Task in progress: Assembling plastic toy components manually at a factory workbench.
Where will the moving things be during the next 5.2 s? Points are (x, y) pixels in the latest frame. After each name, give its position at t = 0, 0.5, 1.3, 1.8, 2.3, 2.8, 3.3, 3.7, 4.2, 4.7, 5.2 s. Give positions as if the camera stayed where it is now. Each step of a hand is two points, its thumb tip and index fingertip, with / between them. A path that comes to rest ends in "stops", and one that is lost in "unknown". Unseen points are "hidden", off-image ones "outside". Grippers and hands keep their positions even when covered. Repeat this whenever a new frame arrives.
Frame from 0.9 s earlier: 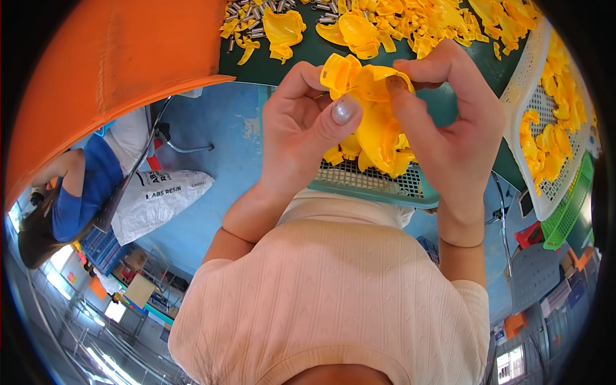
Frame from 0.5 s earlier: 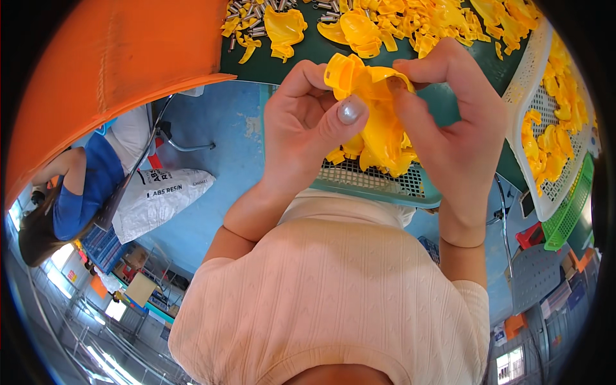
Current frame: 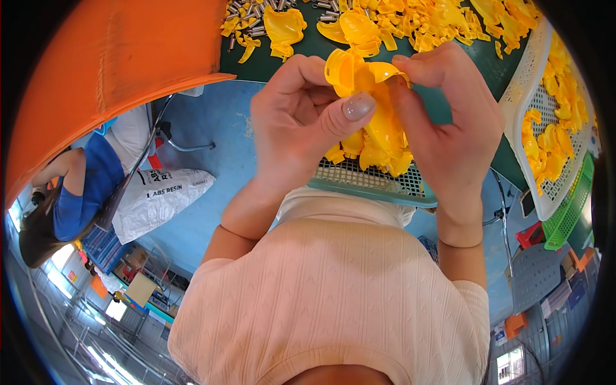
large yellow plastic toy shell with metal pin: (377, 123) (373, 122) (371, 120) (375, 119) (376, 122) (381, 126) (377, 93) (394, 126) (399, 121) (395, 120) (394, 117)
small curved yellow plastic cover: (387, 77) (384, 81) (388, 89) (391, 85) (390, 87) (394, 93) (401, 71) (407, 101) (403, 99) (394, 100) (387, 97)
left hand: (366, 106)/(346, 82) (361, 97)/(344, 81) (359, 82)/(345, 83) (357, 88)/(354, 84) (356, 99)/(347, 85) (366, 113)/(356, 88) (382, 115)/(353, 58) (411, 159)/(397, 58) (360, 102)/(396, 62) (358, 99)/(397, 60) (348, 98)/(387, 58)
right hand: (404, 80)/(408, 68) (392, 89)/(389, 72) (412, 116)/(403, 65) (412, 98)/(406, 75) (409, 101)/(402, 82) (414, 99)/(396, 81) (434, 114)/(428, 75) (432, 126)/(439, 114) (413, 133)/(426, 122) (410, 132)/(423, 122) (406, 134)/(419, 123)

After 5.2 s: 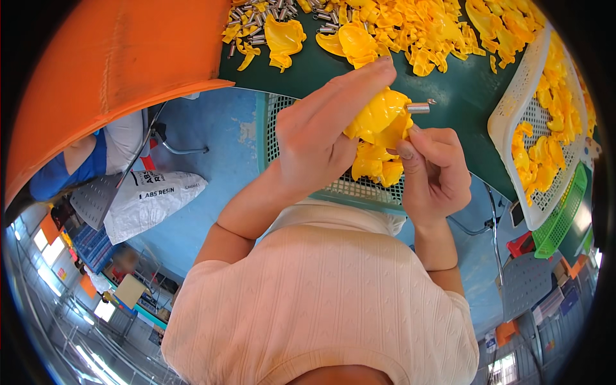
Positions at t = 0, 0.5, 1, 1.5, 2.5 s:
large yellow plastic toy shell with metal pin: (385, 129) (402, 118) (340, 67) (331, 85) (394, 158)
small curved yellow plastic cover: (379, 110) hidden hidden hidden (423, 126)
left hand: (341, 109)/(381, 72) (396, 145)/(394, 76) (354, 88)/(334, 37) (327, 128)/(322, 52) (388, 166)/(394, 116)
right hand: (397, 145)/(410, 135) (430, 133)/(437, 125) (373, 158)/(374, 151) (348, 179)/(346, 165) (431, 132)/(443, 109)

